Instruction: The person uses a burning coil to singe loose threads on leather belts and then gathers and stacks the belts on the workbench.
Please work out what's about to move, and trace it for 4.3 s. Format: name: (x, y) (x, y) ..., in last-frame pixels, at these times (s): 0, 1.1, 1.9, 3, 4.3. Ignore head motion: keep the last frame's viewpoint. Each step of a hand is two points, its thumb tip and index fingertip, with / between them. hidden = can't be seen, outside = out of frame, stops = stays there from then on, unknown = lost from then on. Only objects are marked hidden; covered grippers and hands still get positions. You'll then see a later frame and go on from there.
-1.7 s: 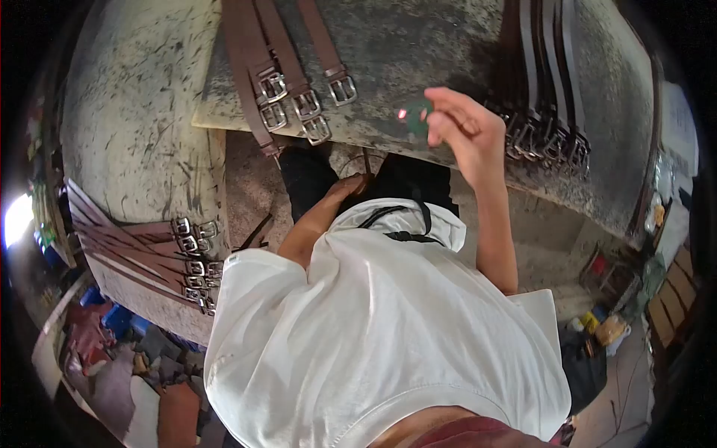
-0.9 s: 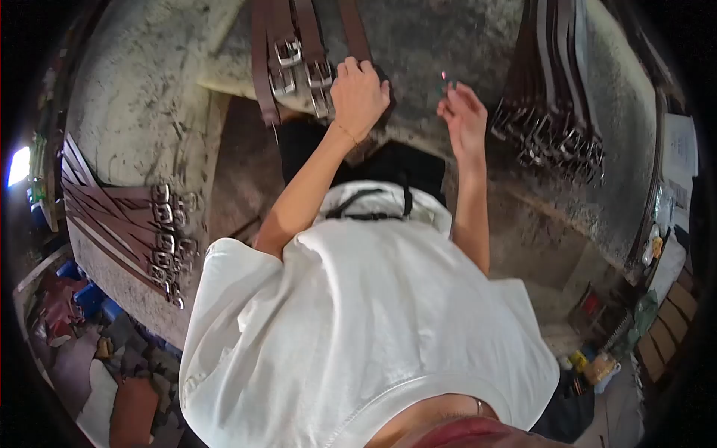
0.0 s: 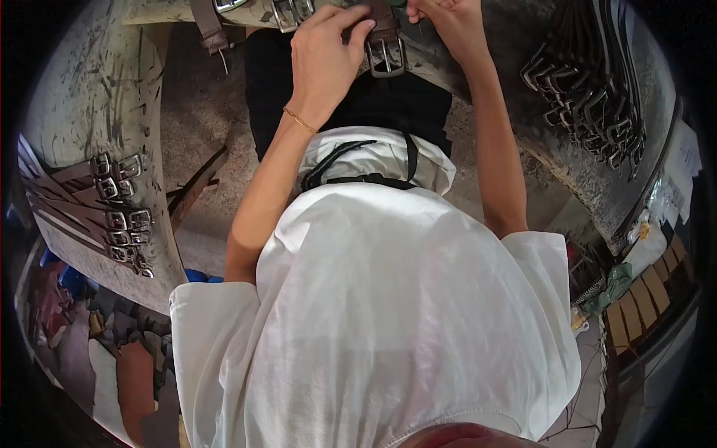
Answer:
green burning incense coil: (398, 3) (378, 4) (375, 5) outside (403, 17)
brown leather belt with silver buckle: (382, 18) outside hidden outside outside
left hand: (370, 25)/(361, 4) (366, 43)/(368, 31) unknown
right hand: outside outside outside (463, 6)/outside (422, 18)/(421, 13)

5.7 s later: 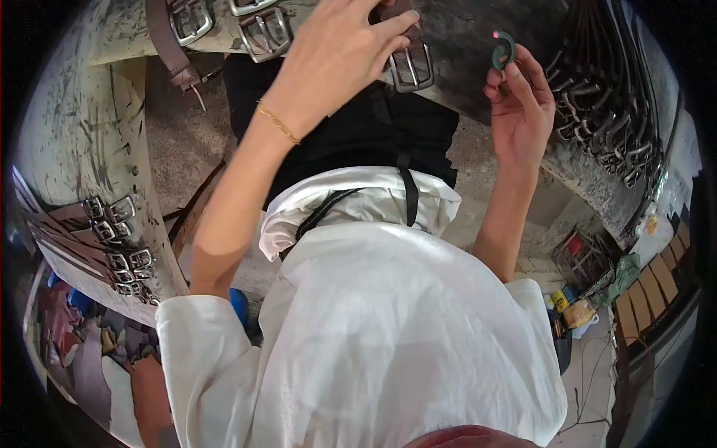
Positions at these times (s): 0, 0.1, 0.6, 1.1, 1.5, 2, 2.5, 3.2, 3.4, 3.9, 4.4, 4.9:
green burning incense coil: (503, 52) (508, 55) (511, 97) (554, 161) (557, 176) (426, 63) (410, 61) (433, 67) (476, 82) (462, 78) (431, 66) (409, 59)
brown leather belt with silver buckle: (400, 17) (413, 27) outside outside outside outside outside outside outside outside outside outside
left hand: (405, 42)/(415, 15) (415, 42)/(422, 21) (383, 56)/(377, 52) (383, 57)/(374, 54) (378, 68)/(371, 71) (381, 64)/(381, 70) (392, 73)/(389, 70) (385, 74)/(383, 62) (378, 76)/(387, 47) (371, 67)/(377, 45) (364, 77)/(384, 49) (355, 109)/(359, 99)
right hand: (518, 71)/(516, 50) (519, 76)/(517, 54) (522, 116)/(525, 107) (556, 186)/(558, 186) (556, 183)/(561, 177) (437, 80)/(444, 72) (418, 78)/(424, 73) (440, 85)/(444, 77) (482, 99)/(484, 93) (474, 98)/(477, 90) (444, 82)/(446, 76) (421, 73)/(426, 70)

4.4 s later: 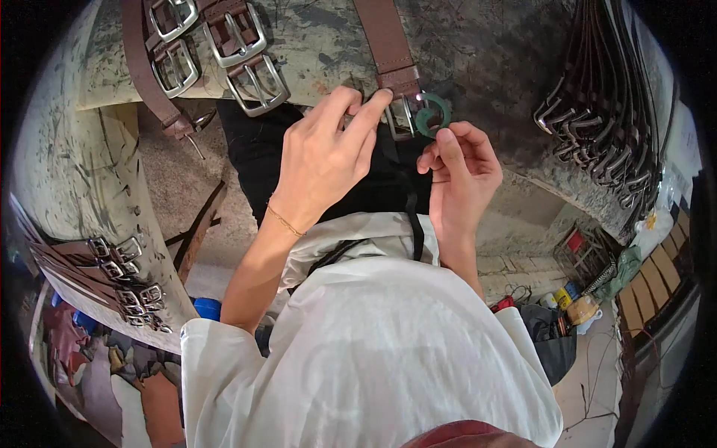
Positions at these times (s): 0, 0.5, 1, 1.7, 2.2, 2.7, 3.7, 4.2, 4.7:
green burning incense coil: (432, 114) (409, 107) (406, 107) (485, 119) (496, 117) (450, 104) (432, 99) (435, 100) (500, 144)
brown leather belt with silver buckle: (385, 36) (384, 28) (384, 28) (383, 26) (377, 3) (378, 8) (376, 3) (380, 6) outside
left hand: (363, 125)/(383, 98) (355, 151)/(358, 140) (354, 147)/(347, 143) (355, 127)/(385, 96) (423, 92)/(432, 74) (404, 87)/(414, 80) (391, 85)/(410, 77) (392, 82)/(400, 80) (389, 98)/(424, 80)
right hand: (446, 132)/(448, 124) (423, 124)/(427, 118) (418, 124)/(424, 117) (495, 143)/(496, 135) (506, 139)/(509, 131) (463, 125)/(468, 117) (447, 117)/(449, 110) (450, 119)/(454, 112) (508, 160)/(511, 150)

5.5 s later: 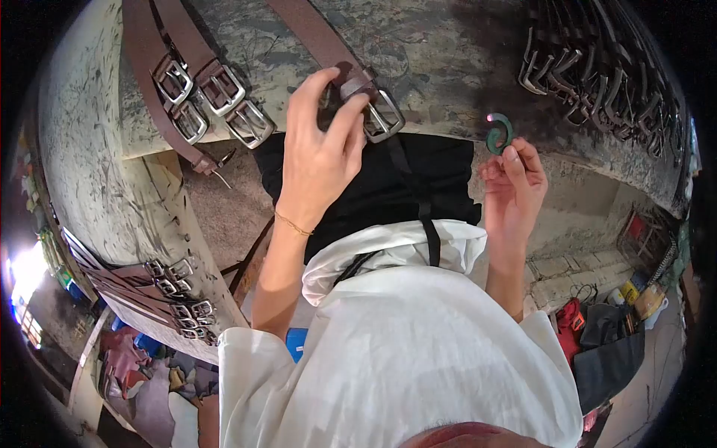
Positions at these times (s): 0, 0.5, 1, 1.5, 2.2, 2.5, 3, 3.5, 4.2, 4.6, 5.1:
green burning incense coil: (499, 133) (494, 113) (404, 89) (397, 92) (429, 83) (404, 91) (394, 91) (393, 92) (496, 114) (542, 143) (592, 176)
brown leather belt with silver buckle: (319, 39) (315, 34) (330, 54) (328, 55) (322, 54) (324, 55) (323, 55) (321, 53) (317, 44) (315, 13) outside
left hand: (351, 122)/(372, 90) (353, 123)/(378, 85) (343, 115)/(334, 106) (341, 107)/(335, 104) (348, 118)/(351, 96) (355, 118)/(349, 103) (355, 118)/(348, 103) (356, 118)/(349, 104) (353, 114)/(354, 78) (370, 121)/(383, 82) (417, 120)/(363, 99)
right hand: (511, 153)/(511, 141) (506, 131)/(505, 119) (421, 96)/(424, 88) (410, 97)/(417, 89) (443, 92)/(448, 85) (421, 98)/(426, 91) (409, 99)/(414, 92) (409, 102)/(415, 93) (508, 134)/(512, 125) (552, 164)/(555, 156) (588, 180)/(590, 175)

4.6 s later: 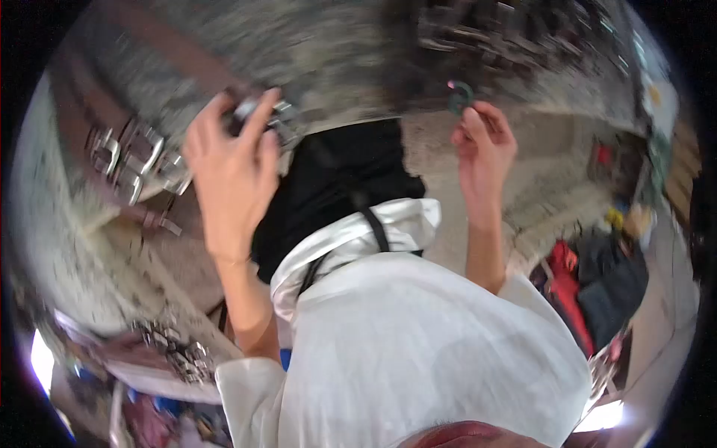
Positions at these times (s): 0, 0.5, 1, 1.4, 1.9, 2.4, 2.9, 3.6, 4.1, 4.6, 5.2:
green burning incense coil: (460, 97) (534, 115) (512, 99) (516, 111) (598, 157) (582, 174) (549, 191) (379, 71) (397, 16) hidden outside
brown leather belt with silver buckle: (185, 56) (181, 45) (147, 51) (160, 29) (160, 29) (160, 29) (160, 29) (150, 36) (132, 34) (161, 12) (163, 12)
left hand: (268, 134)/(270, 93) (314, 118)/(254, 117) (297, 139)/(269, 105) (255, 135)/(240, 121) (272, 98)/(269, 83) (263, 99)/(263, 85) unknown
right hand: (476, 115)/(478, 106) (530, 121)/(531, 116) (527, 115)/(527, 108) (524, 122)/(525, 118) (604, 171)/(607, 160) (584, 182)/(576, 169) (551, 179)/(537, 183) (395, 91)/(392, 66) (388, 32)/(386, 21) unknown

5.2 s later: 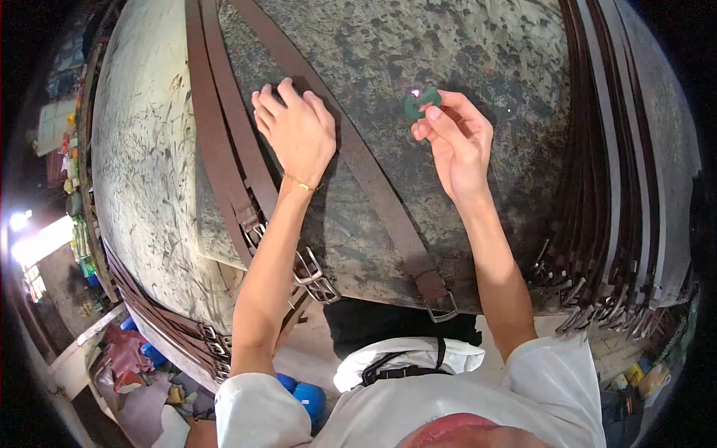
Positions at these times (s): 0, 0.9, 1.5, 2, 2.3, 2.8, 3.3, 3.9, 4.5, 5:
green burning incense coil: (421, 103) (434, 115) (436, 116) (424, 103) (426, 102) (426, 104) (427, 106) (417, 122) (407, 120) (461, 330)

